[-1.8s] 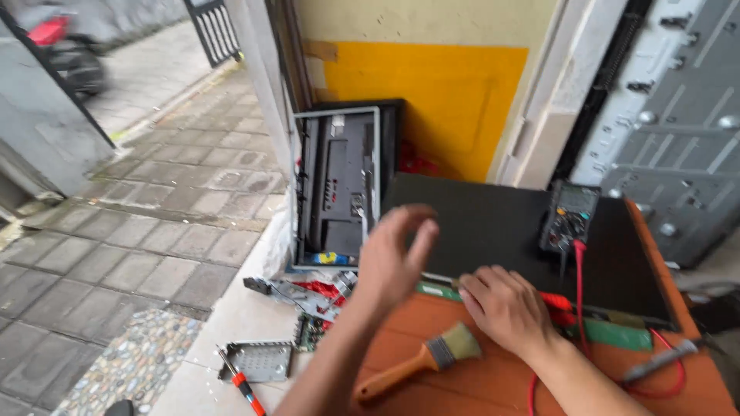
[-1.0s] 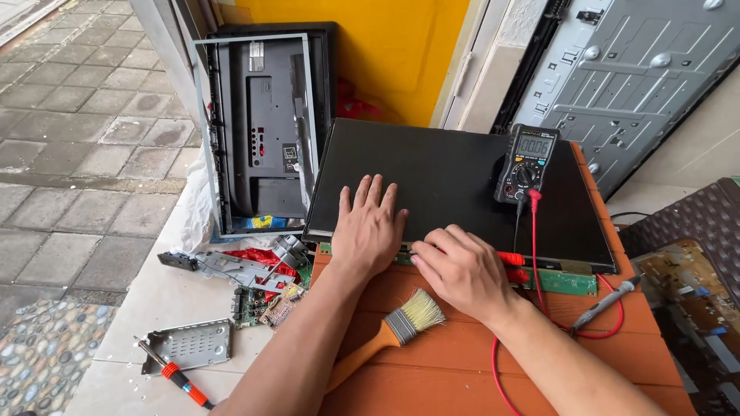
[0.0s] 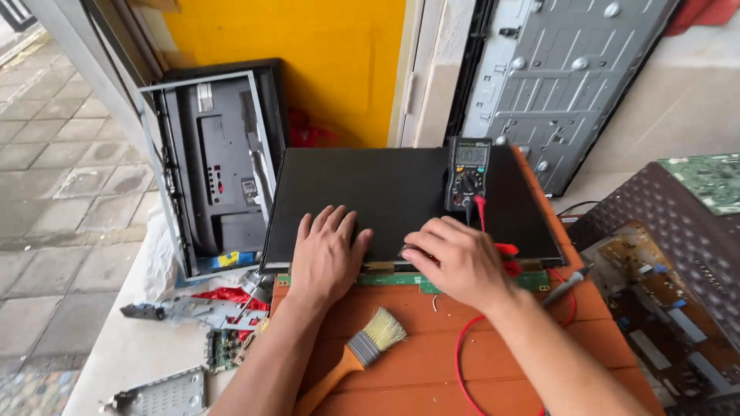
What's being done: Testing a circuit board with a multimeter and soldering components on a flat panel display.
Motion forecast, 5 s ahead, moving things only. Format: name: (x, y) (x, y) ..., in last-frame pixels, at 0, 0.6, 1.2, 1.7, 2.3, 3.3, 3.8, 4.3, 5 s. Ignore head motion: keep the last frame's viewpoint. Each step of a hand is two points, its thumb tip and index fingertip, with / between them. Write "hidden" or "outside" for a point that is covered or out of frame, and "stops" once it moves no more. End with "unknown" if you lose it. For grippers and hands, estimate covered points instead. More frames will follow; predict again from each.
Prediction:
red multimeter test probe: (504, 250) (486, 256) (485, 255) (477, 259) (478, 256) (477, 258) (478, 259) (489, 258) (488, 261)
left hand: (373, 234)/(357, 213) (375, 280)/(378, 230) (374, 278)/(379, 234) (373, 282)/(380, 233) (371, 281)/(379, 233) (367, 277)/(378, 234) (368, 278)/(379, 235) (382, 281)/(378, 234) (379, 277)/(381, 239)
right hand: (408, 249)/(409, 246) (399, 267)/(404, 269) (398, 268)/(405, 269) (390, 268)/(395, 273) (391, 268)/(398, 270) (389, 269)/(395, 271) (391, 269)/(395, 272) (399, 269)/(405, 266) (398, 273)/(408, 271)

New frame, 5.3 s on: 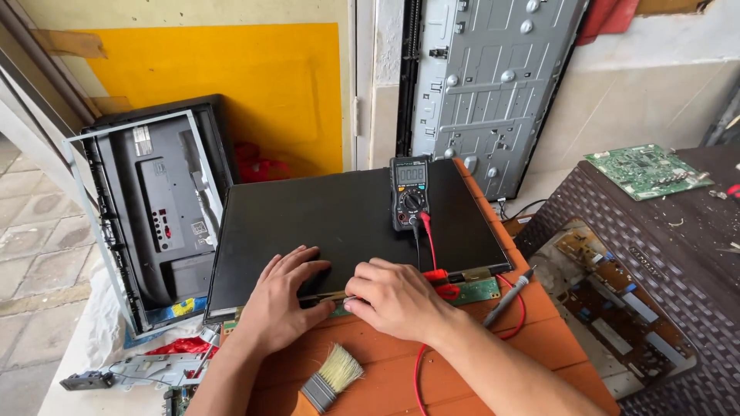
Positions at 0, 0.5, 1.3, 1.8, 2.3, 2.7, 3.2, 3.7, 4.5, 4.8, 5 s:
red multimeter test probe: (435, 275) (434, 275) (433, 276) (423, 276) (421, 277) (426, 279) (425, 281) (425, 282) (428, 292) stops
left hand: (331, 305)/(329, 264) (334, 304)/(329, 266) (330, 307)/(328, 267) (324, 313)/(326, 266) (327, 314)/(327, 267) (327, 315)/(328, 266) (327, 316)/(329, 266) (327, 316)/(327, 266) (314, 311)/(329, 266) stops
right hand: (347, 299)/(357, 295) (348, 299)/(357, 294) (346, 299)/(356, 297) (338, 297)/(350, 302) (337, 297)/(348, 302) (338, 297)/(352, 301) (338, 299)/(351, 304) (336, 298)/(351, 304) (332, 304)/(347, 307) (333, 306)/(347, 306) (329, 301)/(346, 302)

